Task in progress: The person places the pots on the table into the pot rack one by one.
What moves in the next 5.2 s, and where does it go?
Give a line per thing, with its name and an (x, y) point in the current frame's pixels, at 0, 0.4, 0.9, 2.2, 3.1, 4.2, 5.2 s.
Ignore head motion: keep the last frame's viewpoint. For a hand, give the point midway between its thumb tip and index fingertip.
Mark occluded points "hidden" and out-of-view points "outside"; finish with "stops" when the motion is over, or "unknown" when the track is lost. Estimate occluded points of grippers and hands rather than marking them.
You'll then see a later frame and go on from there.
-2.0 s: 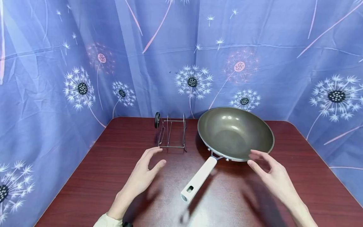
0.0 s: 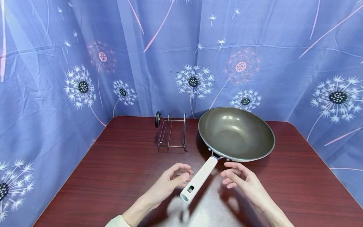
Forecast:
left hand: (192, 173) (196, 174) (200, 179) (211, 190) (216, 192) (226, 199) (228, 199)
right hand: (227, 168) (224, 170) (222, 170) stops

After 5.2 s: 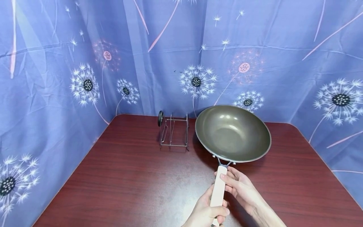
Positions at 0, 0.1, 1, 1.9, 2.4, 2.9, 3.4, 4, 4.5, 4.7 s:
white wok with dark interior and white handle: (232, 136) (232, 136) (229, 131) (228, 120) (228, 114) (227, 105) (223, 97) (221, 92) (216, 85) (214, 83)
left hand: (230, 198) (230, 198) (230, 197) (227, 191) (228, 192) (227, 191) (223, 188) (218, 186) (211, 184) (208, 184)
right hand: (222, 172) (223, 172) (222, 171) (221, 165) (220, 163) (217, 162) (214, 159) (209, 158) (205, 156) (203, 156)

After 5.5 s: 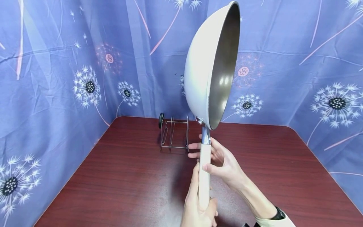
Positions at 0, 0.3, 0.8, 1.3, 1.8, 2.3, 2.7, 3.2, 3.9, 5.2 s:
white wok with dark interior and white handle: (210, 74) (206, 73) (204, 73) (204, 74) (200, 78) (191, 82) (186, 87) (187, 92) (186, 98) (190, 105)
left hand: (209, 182) (209, 182) (206, 182) (202, 183) (198, 182) (197, 182) (198, 183) stops
right hand: (200, 152) (199, 152) (196, 152) (191, 154) (186, 152) (184, 153) (184, 155) (184, 156) (185, 157) (187, 159)

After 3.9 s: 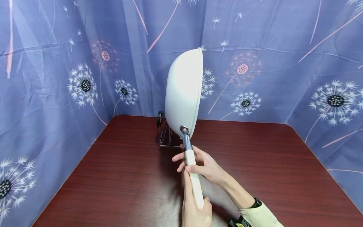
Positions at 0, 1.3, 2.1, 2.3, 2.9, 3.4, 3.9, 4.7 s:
white wok with dark interior and white handle: (184, 97) (189, 104) (189, 110) (189, 110) (192, 113) stops
right hand: (184, 157) (186, 159) (188, 161) (188, 162) (190, 161) (191, 162) (192, 162) (200, 158)

